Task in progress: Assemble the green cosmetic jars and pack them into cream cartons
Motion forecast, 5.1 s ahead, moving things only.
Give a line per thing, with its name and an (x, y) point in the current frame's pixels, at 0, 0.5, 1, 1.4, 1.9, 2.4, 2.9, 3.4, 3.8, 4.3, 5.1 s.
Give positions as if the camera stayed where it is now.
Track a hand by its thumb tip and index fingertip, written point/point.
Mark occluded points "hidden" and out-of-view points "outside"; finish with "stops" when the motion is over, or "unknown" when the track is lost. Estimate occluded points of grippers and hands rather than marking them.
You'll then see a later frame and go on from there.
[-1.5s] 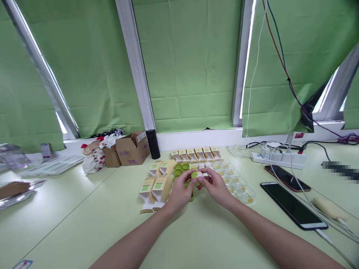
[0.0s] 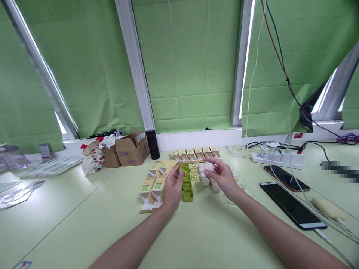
white inner jar cup: (209, 167) (205, 183) (205, 187) (206, 187) (206, 187) hidden hidden hidden hidden hidden hidden
green cosmetic jar: (185, 170) (185, 170) (185, 170) (186, 170) (186, 170) (188, 171) (194, 176) (198, 179) stops
left hand: (184, 170)/(183, 163) (185, 170)/(183, 164) (185, 170)/(183, 164) (186, 170)/(184, 164) (186, 170)/(183, 164) (189, 175)/(185, 165) (197, 183)/(190, 173) (200, 184)/(193, 178) (197, 182)/(192, 177) (195, 181)/(192, 179) (193, 182)/(196, 176)
right hand: (203, 172)/(205, 161) (211, 187)/(203, 183) (213, 189)/(207, 189) (214, 190)/(209, 190) (214, 189)/(209, 190) (204, 183)/(198, 174) (198, 186)/(199, 172) (200, 185)/(201, 174) (201, 185)/(201, 173) (199, 186)/(200, 173) (196, 187)/(195, 175)

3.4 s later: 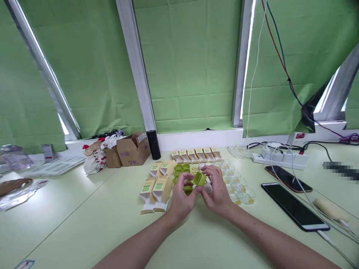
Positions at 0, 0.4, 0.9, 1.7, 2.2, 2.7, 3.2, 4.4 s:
left hand: (200, 185)/(193, 178) (198, 182)/(192, 178) (195, 181)/(192, 179) (194, 183)/(197, 176) (193, 181)/(195, 180) (192, 180)/(194, 181) (196, 181)/(195, 185) (197, 185)/(198, 171)

